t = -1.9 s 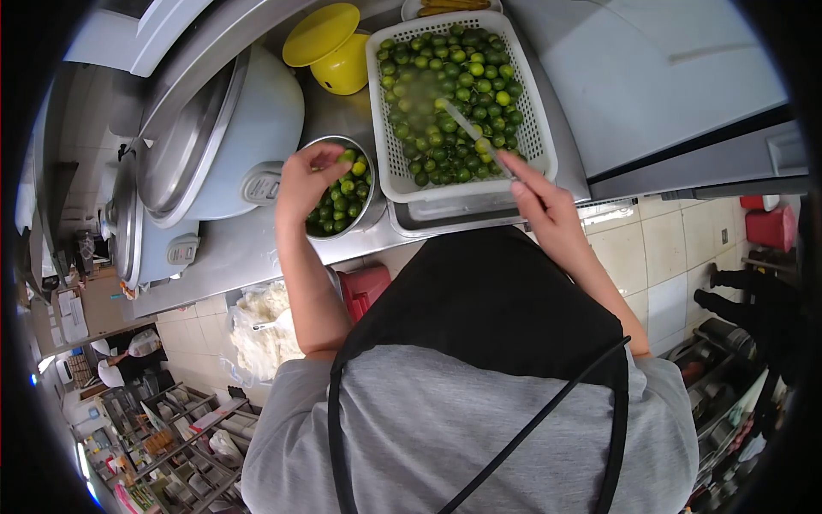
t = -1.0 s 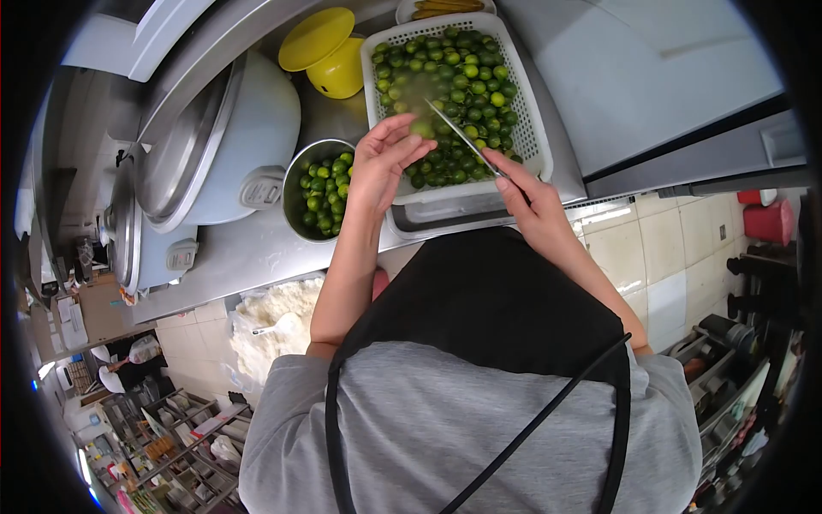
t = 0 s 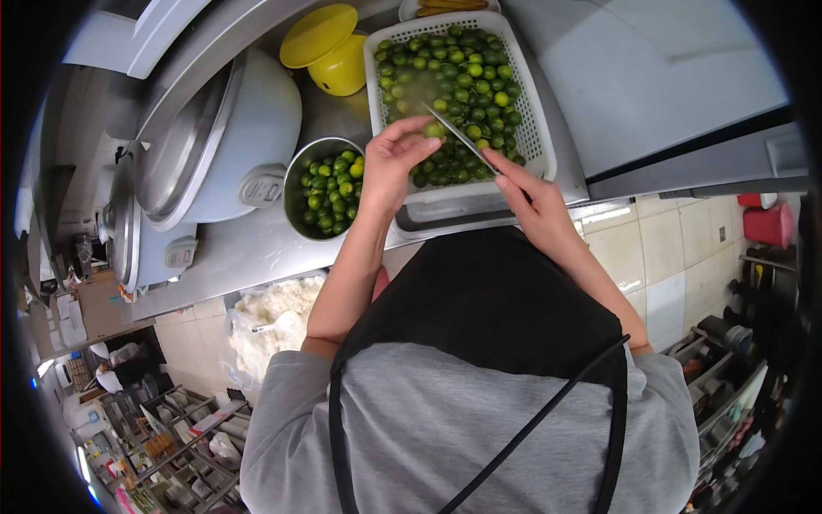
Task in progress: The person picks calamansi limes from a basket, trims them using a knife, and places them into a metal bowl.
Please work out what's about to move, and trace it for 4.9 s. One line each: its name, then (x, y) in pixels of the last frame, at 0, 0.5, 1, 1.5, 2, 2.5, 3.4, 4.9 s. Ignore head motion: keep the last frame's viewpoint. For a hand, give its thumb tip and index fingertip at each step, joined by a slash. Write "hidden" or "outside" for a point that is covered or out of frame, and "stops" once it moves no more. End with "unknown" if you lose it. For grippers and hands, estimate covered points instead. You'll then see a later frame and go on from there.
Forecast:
steel knife with dark handle: (473, 146) (457, 150) (495, 145) (493, 137) (468, 151) (484, 143) (479, 153) (487, 150)
small green calamansi lime: (434, 132) (433, 138) (340, 171) hidden hidden hidden hidden hidden
small green calamansi lime: hidden hidden hidden (409, 128) (430, 133) (443, 128) (364, 150) hidden
left hand: (437, 143)/(431, 121) (437, 144)/(434, 131) (342, 178)/(339, 165) (409, 130)/(404, 121) (425, 135)/(426, 121) (439, 136)/(435, 116) (361, 154)/(364, 139) (427, 133)/(427, 115)
right hand: (499, 180)/(490, 153) (490, 183)/(479, 157) (522, 182)/(515, 155) (520, 175)/(514, 146) (493, 180)/(484, 157) (506, 176)/(500, 148) (508, 186)/(499, 160) (504, 183)/(495, 167)

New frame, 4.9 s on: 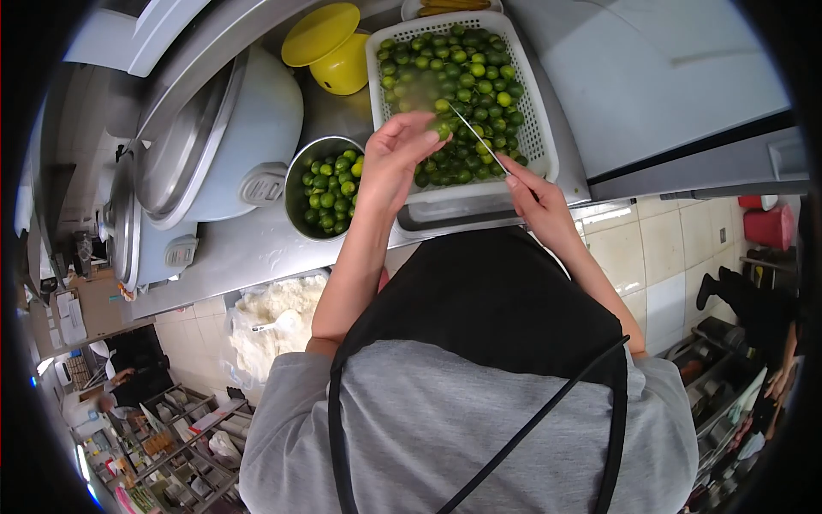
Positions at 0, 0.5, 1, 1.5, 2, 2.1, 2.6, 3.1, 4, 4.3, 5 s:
steel knife with dark handle: (489, 150) (471, 146) (498, 141) (493, 140) (471, 157) (467, 158) (464, 154) (520, 125) (480, 144) stops
small green calamansi lime: (442, 130) (448, 136) (343, 164) hidden hidden hidden hidden hidden hidden hidden hidden
small green calamansi lime: hidden hidden hidden (444, 139) (424, 123) (420, 122) (419, 124) hidden hidden hidden hidden
yellow-green calamansi lime: hidden hidden hidden hidden hidden hidden hidden hidden (447, 133) (449, 137) (462, 146)
left hand: (430, 133)/(430, 115) (451, 141)/(445, 125) (354, 165)/(354, 151) (444, 147)/(442, 134) (420, 127)/(419, 110) (418, 126)/(415, 110) (403, 130)/(409, 117) (444, 141)/(446, 130) (443, 138)/(447, 123) (445, 142)/(449, 125) (464, 163)/(463, 141)
right hand: (507, 184)/(498, 167) (496, 178)/(489, 153) (524, 182)/(518, 157) (518, 181)/(513, 151) (499, 190)/(488, 166) (496, 195)/(485, 169) (494, 181)/(483, 156) (541, 165)/(535, 144) (503, 174)/(491, 150) (500, 172)/(490, 148) (504, 175)/(496, 153)

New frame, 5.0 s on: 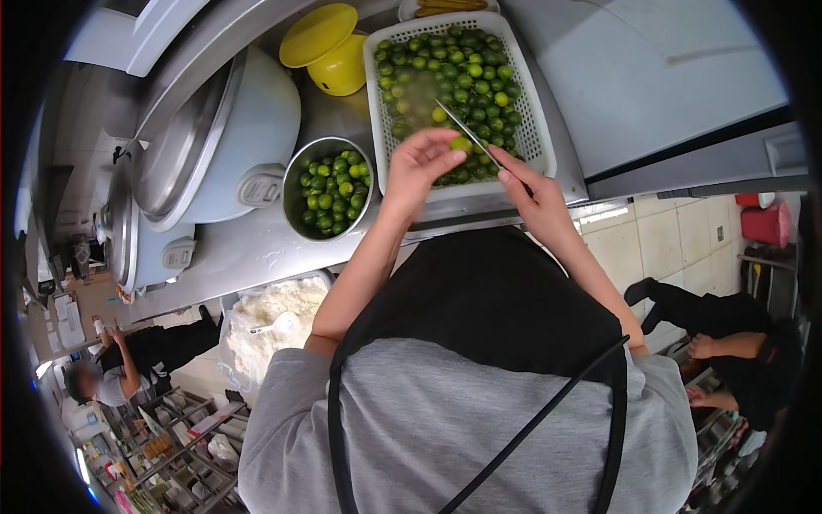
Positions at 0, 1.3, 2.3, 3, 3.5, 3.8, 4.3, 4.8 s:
steel knife with dark handle: (480, 144) (500, 132) (467, 147) (473, 151) (484, 128) (473, 154) (468, 156) (496, 129)
small green calamansi lime: hidden hidden (433, 132) (433, 125) (461, 138) (429, 120) (398, 119) hidden
left hand: (462, 162)/(461, 140) (418, 146)/(415, 143) (429, 139)/(427, 121) (431, 129)/(429, 114) (454, 142)/(452, 125) (431, 125)/(426, 109) (383, 123)/(389, 112) (412, 164)/(416, 160)
right hand: (502, 174)/(494, 153) (525, 166)/(518, 140) (493, 172)/(482, 155) (501, 185)/(492, 160) (506, 164)/(499, 141) (503, 187)/(493, 161) (498, 185)/(487, 162) (520, 165)/(515, 137)

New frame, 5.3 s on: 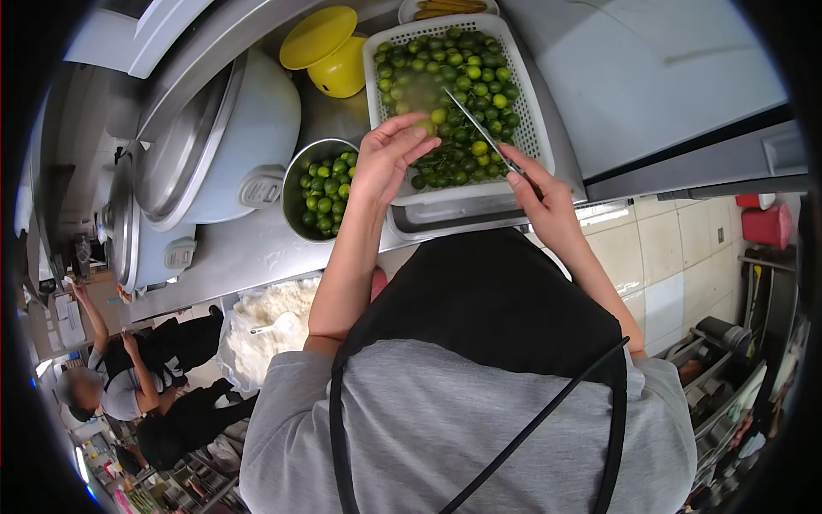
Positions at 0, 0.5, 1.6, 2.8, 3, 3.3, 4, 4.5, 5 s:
steel knife with dark handle: (487, 136) (503, 129) (480, 150) (484, 152) (514, 139) (497, 134) (496, 140) (496, 142) (471, 151)
small green calamansi lime: (424, 127) (419, 122) (441, 121) (377, 127) (338, 164) hidden hidden hidden hidden
left hand: (418, 132)/(423, 116) (423, 121)/(422, 108) (438, 123)/(438, 107) (368, 131)/(372, 116) (340, 167)/(336, 153) (467, 170)/(463, 158) (428, 133)/(441, 121) (434, 137)/(447, 114) (436, 135)/(435, 118)
right hand: (510, 177)/(504, 151) (524, 171)/(518, 145) (506, 185)/(496, 158) (509, 186)/(500, 159) (535, 175)/(529, 154) (519, 170)/(514, 142) (519, 180)/(512, 153) (522, 185)/(515, 158) (500, 186)/(491, 162)

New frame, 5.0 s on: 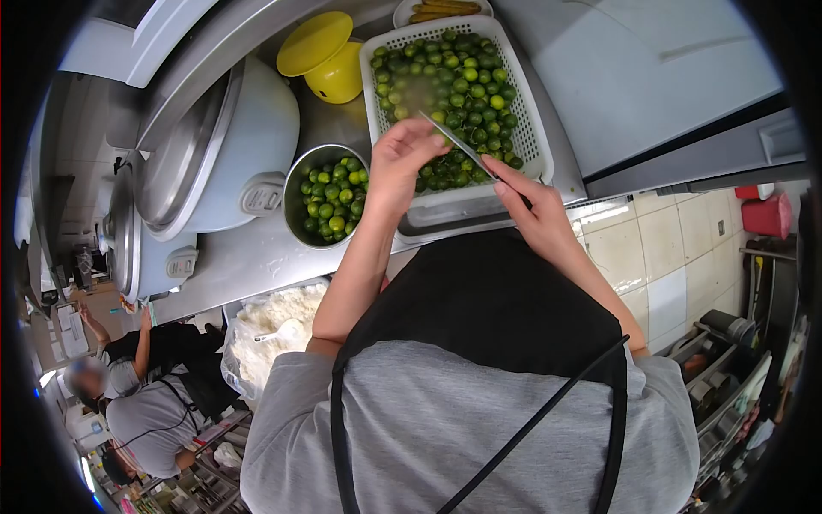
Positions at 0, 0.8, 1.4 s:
steel knife with dark handle: (470, 153) (460, 150) (482, 138)
left hand: (435, 138)/(433, 121) (423, 136)/(426, 123) (458, 178)/(463, 166)
right hand: (500, 187)/(490, 163) (489, 181)/(481, 155) (510, 172)/(503, 145)

